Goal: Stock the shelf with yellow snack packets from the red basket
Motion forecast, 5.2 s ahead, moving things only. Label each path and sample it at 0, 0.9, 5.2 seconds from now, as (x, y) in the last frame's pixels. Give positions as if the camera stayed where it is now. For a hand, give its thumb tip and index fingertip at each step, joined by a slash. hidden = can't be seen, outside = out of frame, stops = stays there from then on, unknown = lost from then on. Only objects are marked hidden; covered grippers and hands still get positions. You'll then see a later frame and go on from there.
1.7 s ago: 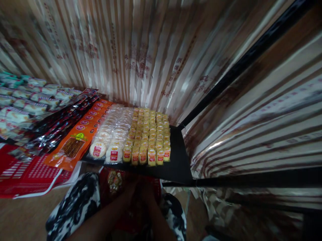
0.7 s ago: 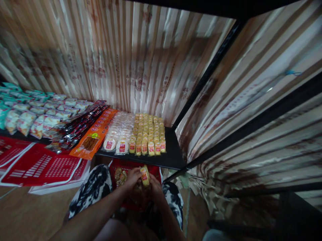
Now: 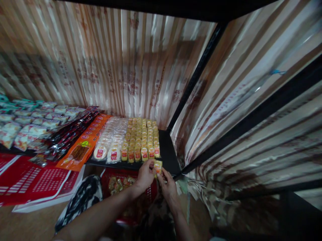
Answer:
yellow snack packet: (157, 167) (159, 155) (158, 154)
left hand: (154, 169)/(157, 163) (153, 167)/(156, 158) (128, 189)/(128, 189)
right hand: (159, 174)/(159, 167) (161, 158)/(162, 154) (130, 187)/(130, 184)

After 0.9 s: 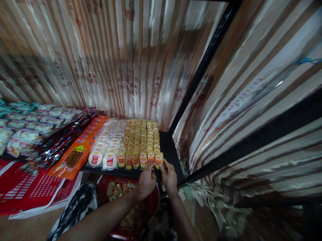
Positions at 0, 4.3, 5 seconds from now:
yellow snack packet: hidden (128, 189) (145, 198)
left hand: (152, 175)/(156, 164) (126, 198)/(126, 198) (140, 197)/(144, 196)
right hand: (161, 164)/(162, 159) (127, 196)/(127, 192) (144, 206)/(145, 194)

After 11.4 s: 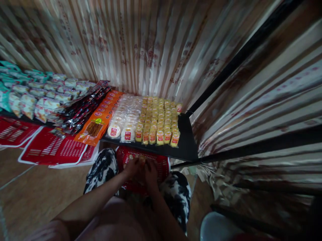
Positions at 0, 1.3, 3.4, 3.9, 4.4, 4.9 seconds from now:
yellow snack packet: (142, 162) (195, 120) (180, 111) stops
left hand: (140, 161)/(142, 162) (195, 127)/(197, 121) (190, 121)/(191, 117) unknown
right hand: (146, 165)/(145, 160) (197, 124)/(197, 123) unknown

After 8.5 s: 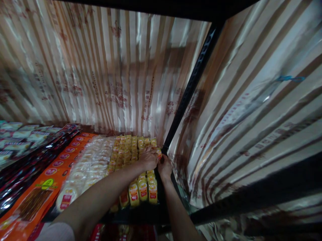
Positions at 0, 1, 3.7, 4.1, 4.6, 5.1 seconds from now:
left hand: (158, 159)/(158, 158) (155, 159)/(156, 157) outside outside outside outside
right hand: (159, 158)/(160, 155) (157, 159)/(158, 155) outside outside outside outside

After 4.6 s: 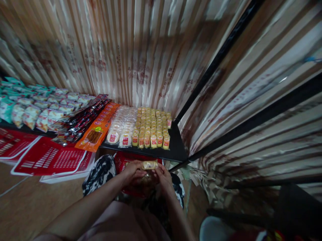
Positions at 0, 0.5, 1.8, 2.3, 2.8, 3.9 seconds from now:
yellow snack packet: (149, 165) (161, 164) (182, 140) (175, 126) (172, 125) (170, 126)
left hand: (144, 164)/(143, 163) (156, 163)/(154, 159) (174, 149)/(179, 144) (176, 141)/(176, 131) (174, 137)/(174, 129) (177, 147)/(178, 144)
right hand: (155, 166)/(155, 164) (166, 170)/(167, 164) (182, 141)/(185, 140) (175, 129)/(176, 126) (173, 127)/(173, 125) (178, 138)/(178, 135)

